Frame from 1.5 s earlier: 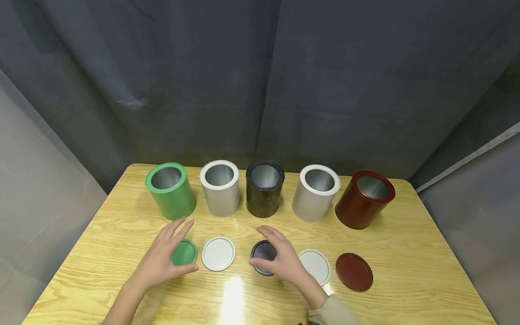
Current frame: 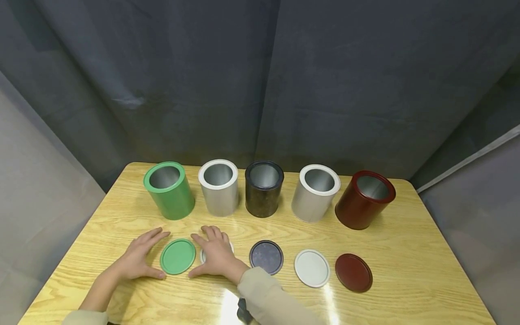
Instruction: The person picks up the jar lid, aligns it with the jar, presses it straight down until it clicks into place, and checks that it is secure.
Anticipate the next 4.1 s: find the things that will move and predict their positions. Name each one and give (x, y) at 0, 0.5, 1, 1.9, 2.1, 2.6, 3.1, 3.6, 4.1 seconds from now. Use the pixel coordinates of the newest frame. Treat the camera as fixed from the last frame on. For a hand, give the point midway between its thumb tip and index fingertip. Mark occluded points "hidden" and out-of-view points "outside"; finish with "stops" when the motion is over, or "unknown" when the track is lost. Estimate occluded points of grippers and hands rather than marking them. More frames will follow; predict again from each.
green round lid: (178, 256) (178, 256) (178, 256) (173, 238) (172, 231) (168, 216) (168, 201) (164, 190) (160, 184)
left hand: (178, 251) (181, 253) (181, 253) (173, 239) (170, 233) (163, 218) (161, 205) (159, 194) (156, 188)
right hand: (200, 251) (198, 253) (196, 251) (193, 235) (192, 230) (190, 215) (188, 202) (184, 192) (182, 185)

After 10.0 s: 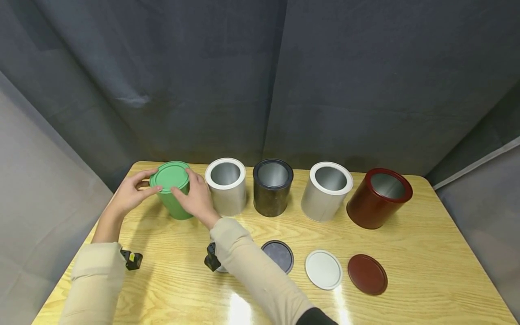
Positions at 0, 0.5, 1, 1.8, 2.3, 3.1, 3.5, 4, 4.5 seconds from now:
left hand: (171, 177) (168, 176) (160, 186) (161, 203) (179, 213) (209, 233) (216, 238) (220, 240) (223, 244)
right hand: (190, 176) (191, 179) (192, 186) (193, 204) (207, 219) (234, 236) (244, 240) (246, 243) (245, 246)

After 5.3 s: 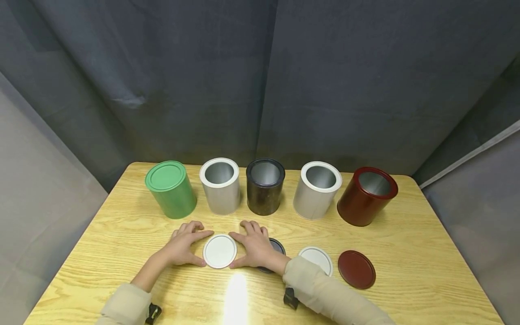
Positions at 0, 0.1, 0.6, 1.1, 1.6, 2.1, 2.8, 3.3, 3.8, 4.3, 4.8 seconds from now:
white round lid: (220, 251) (220, 251) (220, 251) (221, 250) (222, 247) (222, 245) (221, 236) (221, 228) (219, 220) (220, 213) (219, 206)
left hand: (220, 245) (220, 246) (221, 246) (222, 245) (221, 242) (218, 241) (217, 234) (215, 227) (214, 220) (214, 213) (214, 206)
right hand: (238, 246) (238, 246) (238, 246) (238, 245) (240, 242) (240, 242) (240, 233) (241, 225) (239, 218) (239, 212) (238, 205)

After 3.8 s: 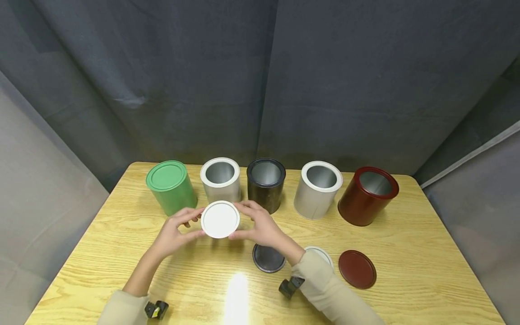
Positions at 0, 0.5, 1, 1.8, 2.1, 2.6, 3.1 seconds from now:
white round lid: (220, 219) (221, 212) (219, 205) (220, 193) (219, 189) (218, 180) (217, 172)
left hand: (215, 219) (215, 213) (215, 206) (214, 194) (212, 191) (212, 181) (212, 174)
right hand: (240, 218) (240, 212) (239, 204) (238, 193) (238, 189) (236, 181) (235, 173)

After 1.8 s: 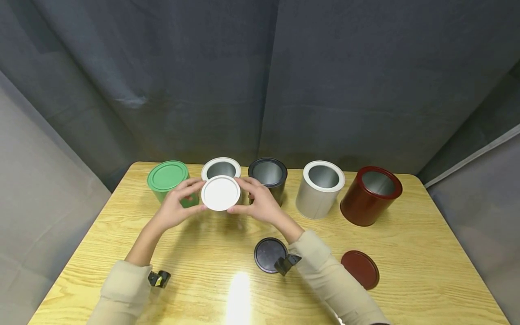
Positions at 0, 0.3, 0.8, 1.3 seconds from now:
white round lid: (221, 193) (220, 189) (219, 180) (218, 172)
left hand: (215, 194) (213, 191) (213, 181) (213, 174)
right hand: (239, 193) (239, 189) (237, 181) (236, 173)

